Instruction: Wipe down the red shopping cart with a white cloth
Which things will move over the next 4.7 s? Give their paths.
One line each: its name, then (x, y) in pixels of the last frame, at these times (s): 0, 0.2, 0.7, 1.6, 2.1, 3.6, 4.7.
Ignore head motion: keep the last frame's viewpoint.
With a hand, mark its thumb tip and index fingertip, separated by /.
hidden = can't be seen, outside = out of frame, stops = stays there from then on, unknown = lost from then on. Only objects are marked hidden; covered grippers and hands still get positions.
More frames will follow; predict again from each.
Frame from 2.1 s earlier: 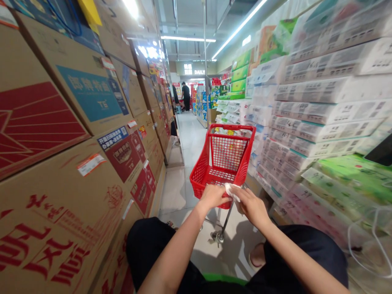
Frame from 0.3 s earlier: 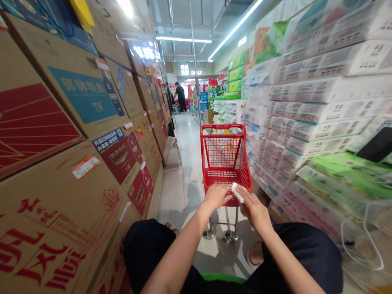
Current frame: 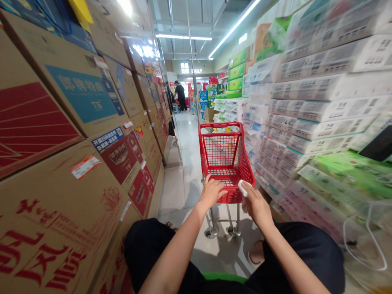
white cloth: (243, 188) (236, 189) (236, 188) (246, 184) (253, 183) (246, 185) (233, 191)
left hand: (227, 192)/(223, 190) (228, 192)/(224, 190) (229, 191)/(225, 189) (232, 191)/(229, 189) (235, 192)/(230, 189) (232, 193)/(229, 191) (231, 192)/(232, 191)
right hand: (247, 197)/(241, 183) (244, 197)/(236, 184) (247, 197)/(236, 183) (252, 194)/(244, 180) (258, 192)/(250, 179) (255, 193)/(246, 180) (243, 199)/(233, 186)

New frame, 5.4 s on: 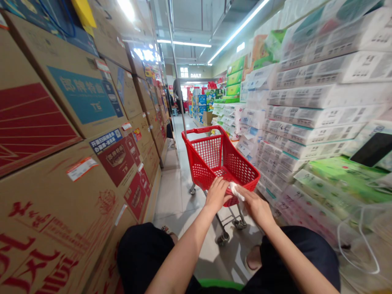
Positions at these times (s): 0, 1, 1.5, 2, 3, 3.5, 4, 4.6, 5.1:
red shopping cart: (219, 165) (217, 166) (217, 165) (218, 166) (219, 166) (216, 167) (211, 165) (208, 169) (207, 171)
white cloth: (235, 191) (236, 198) (256, 186) (239, 200) (254, 194) (253, 198) (244, 187) (240, 184) (245, 183)
left hand: (231, 196)/(231, 184) (232, 196)/(232, 188) (234, 198)/(232, 190) (234, 198)/(234, 191) (244, 200)/(239, 192) (245, 198)/(246, 188) (230, 186)/(238, 172) (232, 191)/(233, 174) (235, 190)/(238, 174)
right hand: (247, 200)/(237, 187) (245, 201)/(238, 185) (260, 186)/(254, 176) (246, 202)/(236, 189) (260, 199)/(252, 185) (257, 201)/(252, 190) (248, 193)/(244, 179) (243, 189)/(240, 177) (249, 186)/(245, 174)

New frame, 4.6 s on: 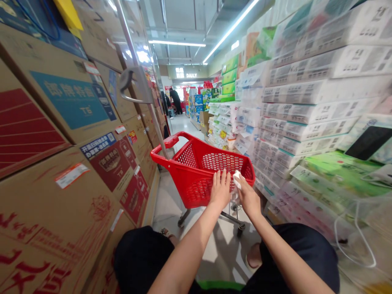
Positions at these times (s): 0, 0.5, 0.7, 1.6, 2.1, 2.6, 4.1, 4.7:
white cloth: (236, 184) (241, 182) (239, 180) (250, 183) (253, 184) (254, 185) (245, 183) (241, 183)
left hand: (229, 191)/(229, 174) (232, 190)/(234, 174) (230, 191)/(232, 173) (232, 192)/(232, 174) (234, 193)/(235, 174) (232, 193)/(234, 174) (227, 191)/(231, 172) (220, 188)/(223, 173)
right hand: (240, 189)/(236, 177) (245, 185)/(241, 174) (244, 186)/(238, 174) (253, 187)/(248, 174) (256, 187)/(251, 175) (258, 189)/(252, 176) (253, 190)/(246, 176) (248, 188)/(241, 175)

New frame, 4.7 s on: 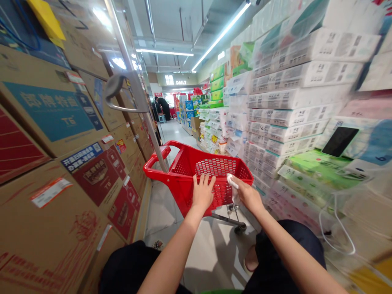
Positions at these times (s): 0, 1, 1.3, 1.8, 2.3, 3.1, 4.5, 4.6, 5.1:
red shopping cart: (200, 177) (204, 177) (204, 177) (205, 176) (207, 177) (208, 178) stops
white cloth: (233, 185) (230, 187) (242, 183) (248, 185) (247, 185) (232, 185) (243, 187) (239, 186) (235, 186)
left hand: (213, 192)/(215, 177) (220, 192)/(223, 176) (221, 193)/(221, 174) (221, 193)/(222, 177) (223, 194)/(225, 176) (226, 193)/(227, 175) (214, 193)/(216, 178) (216, 192)/(217, 178) (219, 192)/(219, 175)
right hand: (240, 190)/(232, 178) (237, 189)/(229, 176) (245, 186)/(240, 175) (251, 186)/(246, 175) (249, 187)/(244, 175) (239, 187)/(233, 175) (244, 186)/(240, 177) (240, 186)/(236, 177) (237, 187)/(232, 176)

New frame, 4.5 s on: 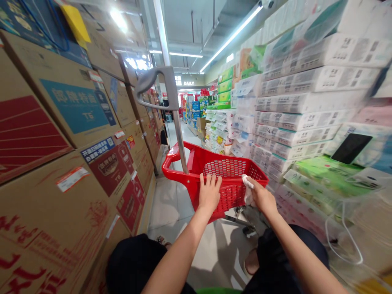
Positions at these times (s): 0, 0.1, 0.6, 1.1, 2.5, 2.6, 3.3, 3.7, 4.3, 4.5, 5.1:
white cloth: (247, 188) (244, 187) (240, 186) (245, 186) (223, 186) (213, 186) (218, 185) (228, 185) (227, 186) (231, 187) (236, 188)
left hand: (219, 192)/(221, 177) (220, 191)/(222, 177) (224, 191)/(224, 175) (225, 192)/(226, 175) (204, 188)/(209, 173) (205, 186)/(208, 172) (210, 188)/(212, 174) (215, 188)/(214, 174) (220, 189)/(220, 175) (218, 190)/(221, 176) (215, 191)/(219, 179)
right hand: (249, 187)/(245, 178) (245, 187)/(241, 178) (242, 188)/(237, 177) (245, 187)/(242, 177) (226, 183)/(221, 173) (217, 182)/(211, 172) (224, 185)/(218, 173) (231, 183)/(227, 175) (232, 184)/(228, 176) (236, 185)/(232, 177) (241, 189)/(236, 179)

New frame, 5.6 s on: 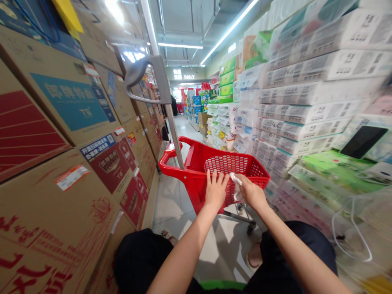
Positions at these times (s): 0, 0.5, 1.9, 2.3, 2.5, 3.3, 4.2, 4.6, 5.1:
white cloth: (236, 185) (254, 187) (252, 197) (236, 195) (230, 193) (238, 206) (246, 204) (239, 212) (245, 207)
left hand: (225, 188)/(229, 175) (225, 188)/(227, 174) (216, 190)/(220, 181) (227, 186)/(225, 179) (226, 186)/(226, 180) (221, 188)/(221, 178) (212, 187)/(218, 180) (223, 192)/(228, 186) (219, 192)/(228, 186)
right hand: (241, 185)/(236, 175) (256, 183)/(254, 179) (257, 200)/(251, 188) (245, 203)/(235, 188) (240, 203)/(228, 186) (252, 218)/(237, 199) (253, 211)/(242, 194) (250, 217)/(236, 201) (249, 206)/(241, 197)

